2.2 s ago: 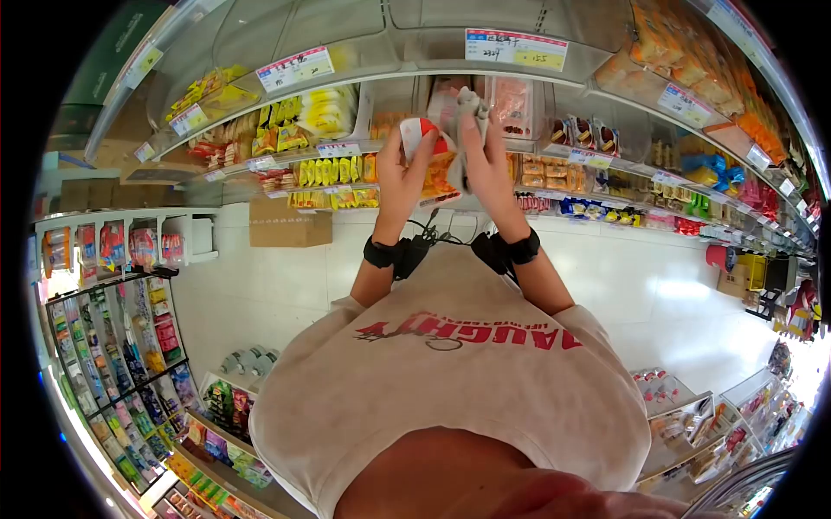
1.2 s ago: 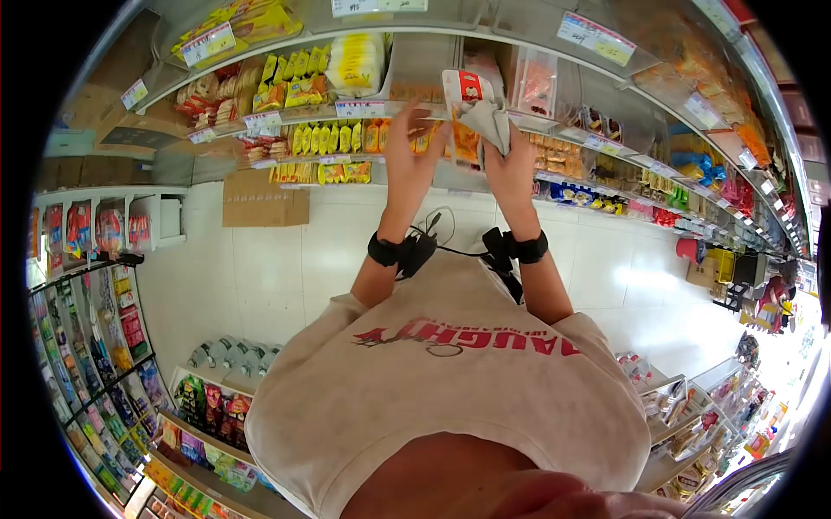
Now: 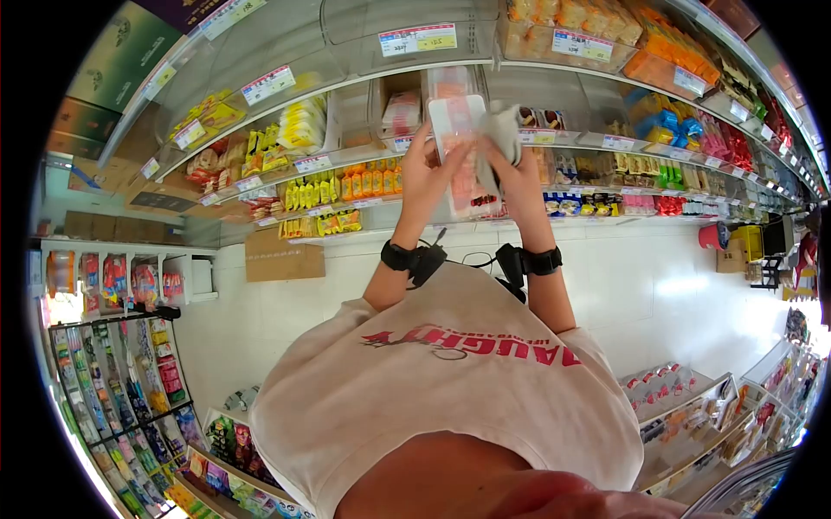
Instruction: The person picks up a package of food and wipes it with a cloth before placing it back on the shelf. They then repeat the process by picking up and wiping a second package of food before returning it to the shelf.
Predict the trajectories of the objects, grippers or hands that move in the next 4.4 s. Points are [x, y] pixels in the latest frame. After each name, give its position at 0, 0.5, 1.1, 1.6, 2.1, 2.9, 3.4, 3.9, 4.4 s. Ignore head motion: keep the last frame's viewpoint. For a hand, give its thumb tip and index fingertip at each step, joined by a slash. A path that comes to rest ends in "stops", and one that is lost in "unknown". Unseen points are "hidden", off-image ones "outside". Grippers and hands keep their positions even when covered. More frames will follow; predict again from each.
grey cloth: [500, 138] [510, 156] [493, 159] [455, 169] [460, 160] [421, 154] [419, 138] [463, 111] [436, 116]
red and white snack package: [465, 153] [467, 149] [469, 119] [422, 145] [412, 145] [396, 155] [405, 182] [426, 137] [449, 99]
left hand: [467, 150]/[442, 114] [470, 149]/[444, 113] [468, 149]/[451, 132] [426, 147]/[435, 158] [402, 140]/[411, 141] [395, 161]/[401, 164] [384, 187]/[391, 185] [407, 138]/[407, 135] [429, 106]/[431, 96]
right hand: [489, 139]/[484, 143] [494, 158]/[488, 155] [485, 171]/[490, 147] [443, 182]/[443, 168] [452, 174]/[456, 156] [409, 169]/[412, 161] [404, 145]/[409, 151] [447, 119]/[459, 106] [447, 129]/[445, 104]

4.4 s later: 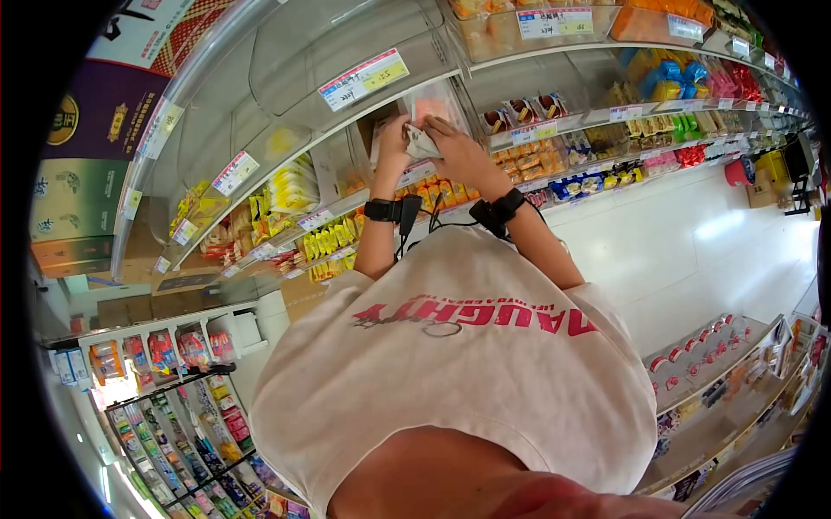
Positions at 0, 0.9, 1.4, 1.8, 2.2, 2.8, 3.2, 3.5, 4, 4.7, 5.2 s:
grey cloth: [421, 144] [431, 123] [383, 157] [344, 189] [339, 226] [359, 211] [408, 207] [425, 212] [429, 207] [488, 165] [495, 173]
red and white snack package: [386, 142] [386, 142] [377, 169] [334, 205] [329, 211] [330, 217] [374, 200] [383, 200] [392, 198] [457, 219] [448, 210]
left hand: [412, 131]/[411, 119] [407, 172]/[398, 165] [354, 170]/[349, 161] [300, 204]/[312, 202] [301, 236]/[326, 215] [326, 236]/[330, 220] [360, 221]/[370, 209] [374, 217]/[389, 210] [371, 220]/[388, 197] [445, 222]/[456, 205] [435, 209]/[446, 204]
right hand: [437, 154]/[427, 128] [420, 131]/[426, 118] [391, 175]/[381, 149] [334, 205]/[340, 194] [347, 239]/[335, 212] [357, 211]/[359, 200] [393, 233]/[397, 226] [409, 236]/[414, 231] [424, 237]/[423, 194] [490, 152]/[478, 164] [475, 184]/[469, 183]

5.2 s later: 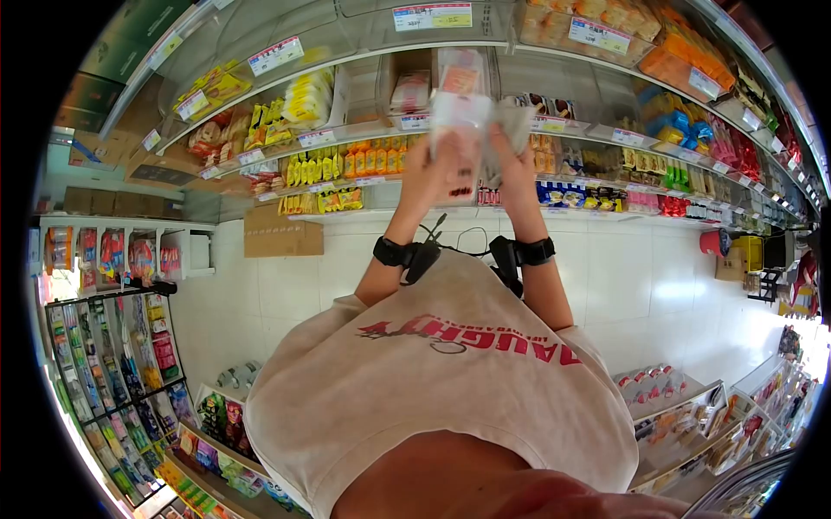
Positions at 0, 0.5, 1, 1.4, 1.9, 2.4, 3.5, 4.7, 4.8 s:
grey cloth: [512, 128] [486, 133] [485, 132] [463, 124] [420, 137] [467, 107] [445, 85] [433, 102] [432, 106]
red and white snack package: [458, 148] [447, 112] [447, 126] [443, 127] [405, 120] [442, 89] [460, 80] stops
red and white snack package: [410, 93] [410, 93] [410, 93] [410, 93] [410, 93] [410, 93] [410, 93] [409, 108] [409, 114]
left hand: [453, 137]/[460, 140] [441, 140]/[438, 147] [427, 144]/[421, 156] [421, 159]/[419, 169] [391, 151]/[393, 164] [434, 109]/[432, 117] [406, 104]/[405, 100] [398, 109]/[387, 85] [400, 119]/[393, 93]
right hand: [493, 131]/[485, 131] [467, 146]/[464, 149] [483, 122]/[464, 131] [444, 119]/[441, 124] [402, 137]/[408, 141] [453, 111]/[458, 116] [444, 92]/[448, 73] [433, 115]/[430, 90] [434, 118]/[428, 94]

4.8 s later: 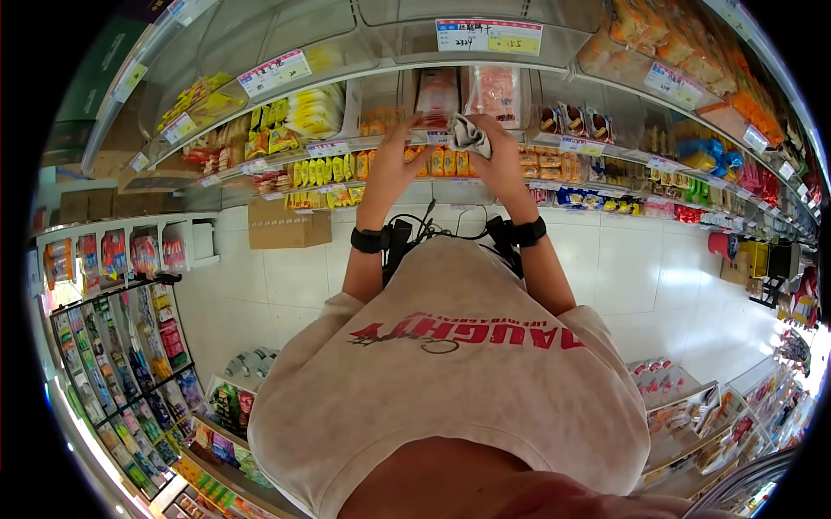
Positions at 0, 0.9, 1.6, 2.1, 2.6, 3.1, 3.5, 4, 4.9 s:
grey cloth: [470, 135] [548, 120] [471, 124] [357, 194] [343, 203] [431, 188] [439, 264] [612, 209] [553, 220]
red and white snack package: [435, 126] [487, 123] [428, 135] [357, 136] [322, 171] [359, 175] [436, 169] [548, 236] [520, 168]
left hand: [431, 146]/[423, 115] [454, 158]/[441, 118] [416, 148]/[413, 147] [330, 173]/[352, 147] [306, 193]/[312, 180] [320, 196]/[349, 170] [389, 196]/[427, 174] [575, 260]/[574, 236] [551, 226]/[537, 196]
right hand: [472, 149]/[466, 120] [525, 108]/[525, 106] [444, 126]/[443, 121] [358, 199]/[345, 158] [332, 220]/[334, 188] [416, 199]/[430, 165] [442, 275]/[436, 228] [614, 205]/[586, 195] [561, 237]/[566, 206]

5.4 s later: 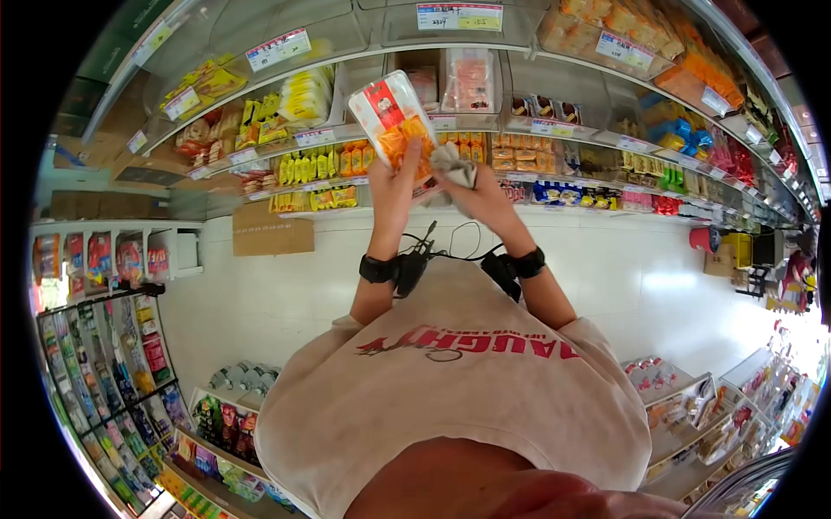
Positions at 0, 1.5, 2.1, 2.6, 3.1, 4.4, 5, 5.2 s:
grey cloth: [453, 166] [495, 101] [456, 113] [459, 90] [455, 102] [371, 121] [456, 174] [498, 185]
red and white snack package: [396, 130] [468, 84] stops
red and white snack package: [423, 87] [423, 87] [423, 87] [423, 87] [418, 106] [380, 160] [446, 188] [460, 183]
left hand: [418, 145]/[412, 138] [463, 95]/[466, 89] [450, 95]/[440, 78] [410, 104]/[410, 99] [390, 103]/[392, 93] [333, 168]/[348, 153] [432, 174]/[447, 161] [456, 186]/[469, 165]
right hand: [442, 175]/[443, 167] [499, 118]/[508, 85] [471, 121]/[460, 93] [461, 107]/[458, 69] [444, 101]/[449, 67] [358, 129]/[377, 90] [448, 167]/[440, 137] [485, 179]/[489, 144]

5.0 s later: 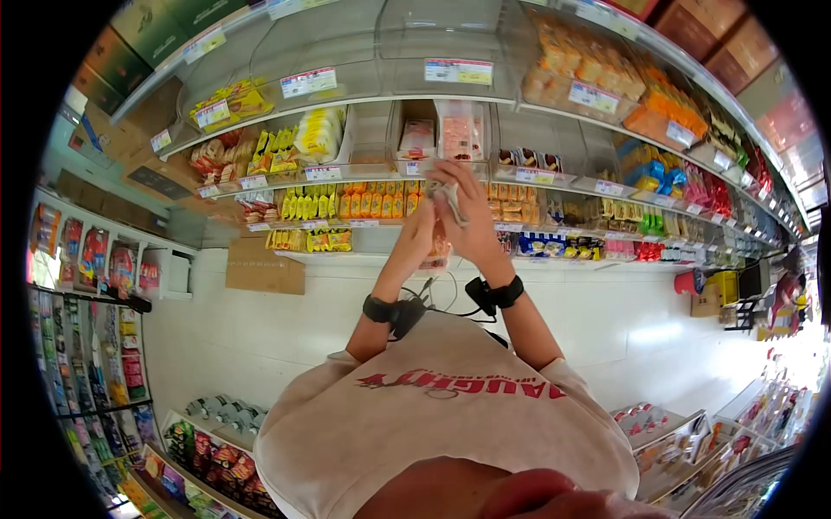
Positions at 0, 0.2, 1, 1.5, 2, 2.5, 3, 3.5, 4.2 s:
grey cloth: [448, 200] [484, 213] [526, 276] [508, 241] [410, 243] [409, 211] [422, 183] [456, 184] [478, 142]
red and white snack package: [438, 227] [460, 225] [507, 233] [487, 248] [395, 194] [377, 174] [400, 153] [432, 179] [461, 127]
left hand: [427, 202]/[441, 195] [448, 211]/[459, 197] [498, 257]/[481, 220] [481, 235]/[492, 219] [372, 194]/[405, 185] [344, 174]/[373, 163] [389, 185]/[385, 171] [410, 201]/[413, 186] [453, 150]/[455, 134]
right hand: [442, 194]/[436, 168] [473, 207]/[477, 178] [509, 284]/[509, 256] [508, 245]/[507, 209] [422, 266]/[405, 240] [399, 200]/[399, 198] [413, 175]/[415, 177] [441, 178]/[441, 180] [470, 151]/[482, 135]

